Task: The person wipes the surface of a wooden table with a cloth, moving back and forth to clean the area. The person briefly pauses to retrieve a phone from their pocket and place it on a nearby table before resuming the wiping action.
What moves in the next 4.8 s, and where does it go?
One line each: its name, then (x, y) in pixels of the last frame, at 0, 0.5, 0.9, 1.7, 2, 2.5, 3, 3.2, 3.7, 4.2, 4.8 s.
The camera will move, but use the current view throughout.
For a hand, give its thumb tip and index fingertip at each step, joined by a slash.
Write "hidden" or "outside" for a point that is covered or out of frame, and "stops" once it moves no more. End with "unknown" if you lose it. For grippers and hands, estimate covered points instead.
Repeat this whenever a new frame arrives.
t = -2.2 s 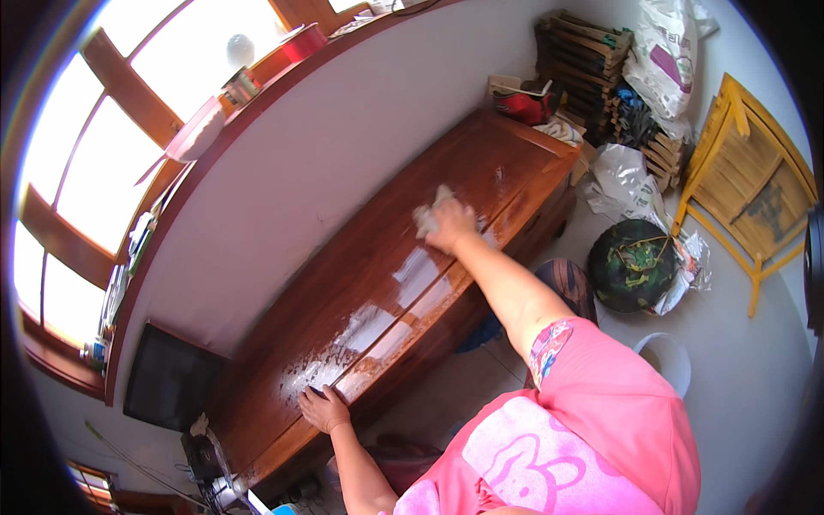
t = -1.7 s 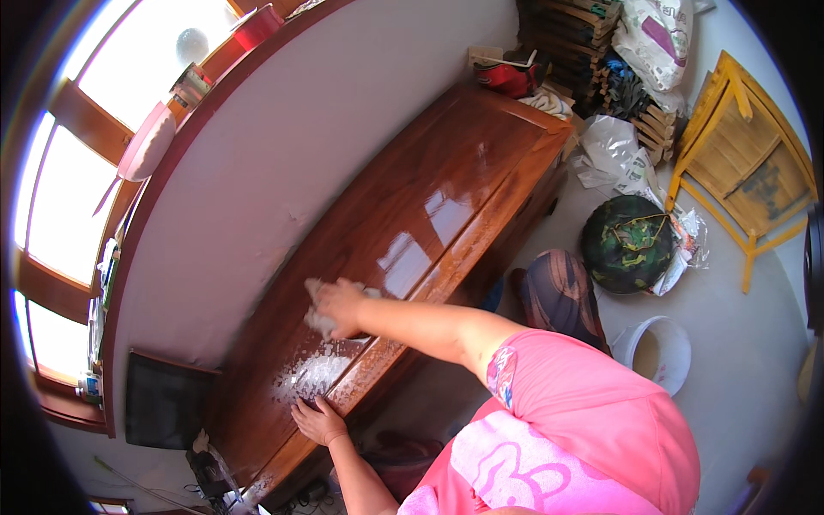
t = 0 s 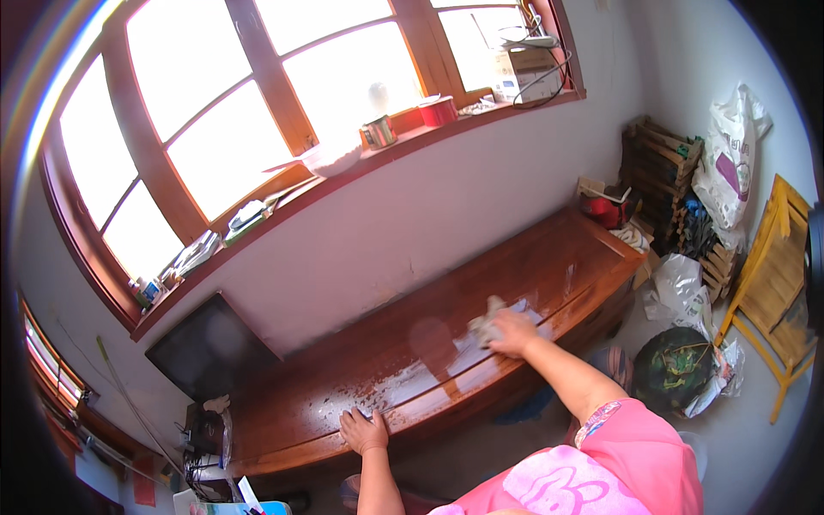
beige cleaning cloth: (491, 324) (427, 359) (436, 362) (420, 356) (465, 310) (424, 374) (504, 318) (458, 357) (497, 339) (512, 334) (467, 312)
right hand: (491, 346)/(492, 327) (434, 381)/(434, 362) (445, 386)/(438, 365) (428, 377)/(424, 354) (461, 328)/(465, 309) (441, 391)/(433, 369) (497, 343)/(503, 319) (466, 376)/(464, 352) (505, 351)/(501, 333) (524, 305)/(499, 311) (477, 331)/(473, 316)

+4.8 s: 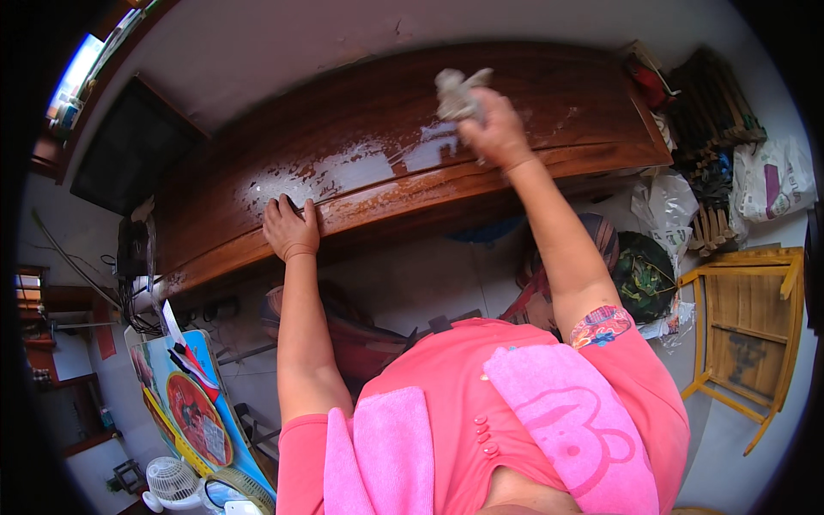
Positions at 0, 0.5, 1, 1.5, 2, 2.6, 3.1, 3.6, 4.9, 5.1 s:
beige cleaning cloth: (460, 95) (468, 120) (400, 164) (562, 140) (403, 168) (491, 132) stops
left hand: (309, 199)/(282, 193) (309, 200)/(281, 194) (310, 195)/(282, 190) (311, 192)/(281, 188) (312, 192)/(283, 185) (278, 344)/(275, 326) (392, 427)/(394, 428) (390, 421)/(390, 424) (366, 420)/(357, 423) (369, 440)/(361, 442)
right hand: (466, 124)/(465, 103) (455, 142)/(465, 116) (399, 201)/(395, 170) (538, 148)/(551, 133) (395, 203)/(394, 178) (483, 151)/(487, 128) (482, 146)/(489, 121) (481, 145)/(489, 121) (476, 148)/(484, 124) (476, 149)/(483, 129)

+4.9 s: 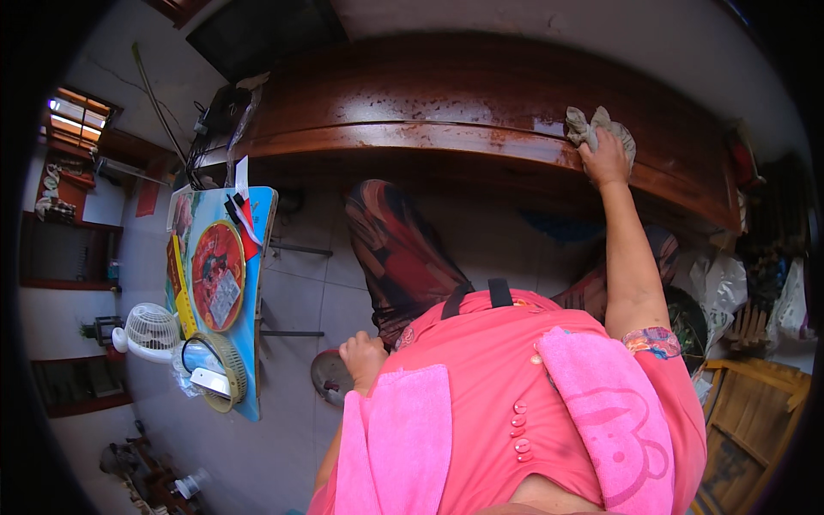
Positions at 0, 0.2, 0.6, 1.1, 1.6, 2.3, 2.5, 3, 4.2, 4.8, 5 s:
black smartphone: hidden (379, 360) (362, 372) (326, 284) (369, 282) (298, 288) (264, 288) (244, 291) (153, 303) (186, 279) (190, 278)
left hand: (385, 347)/(375, 346) (381, 364)/(372, 363) (349, 386)/(344, 381) (293, 300)/(297, 284) (352, 308)/(349, 301) (308, 320)/(298, 295) (279, 322)/(271, 296) (261, 314)/(251, 285) (168, 304)/(163, 313) (193, 285)/(184, 293) (194, 292)/(183, 297)
right hand: (586, 143)/(598, 128) (586, 144)/(596, 131) (589, 141)/(600, 129) (590, 141)/(601, 128) (593, 144)/(606, 128) (596, 141)/(608, 127) (596, 141)/(608, 128) (597, 140)/(607, 129) (599, 140)/(611, 126) (605, 147)/(618, 132) (606, 148)/(619, 133)

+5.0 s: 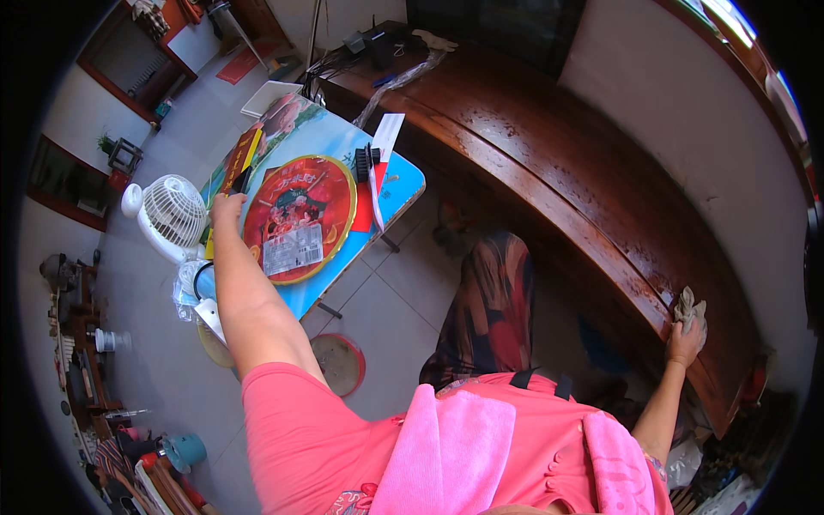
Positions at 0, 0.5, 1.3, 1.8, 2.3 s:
beige cleaning cloth: (690, 312) (691, 310) (686, 303) (639, 244) (700, 338)
left hand: (237, 200)/(221, 196) (243, 213)/(229, 197) (214, 179)/(206, 176) (532, 172)/(533, 146) (589, 260)/(604, 238)
right hand: (679, 320)/(694, 314) (681, 321)/(696, 316) (676, 315)/(691, 310) (610, 255)/(627, 239) (686, 329)/(701, 327)

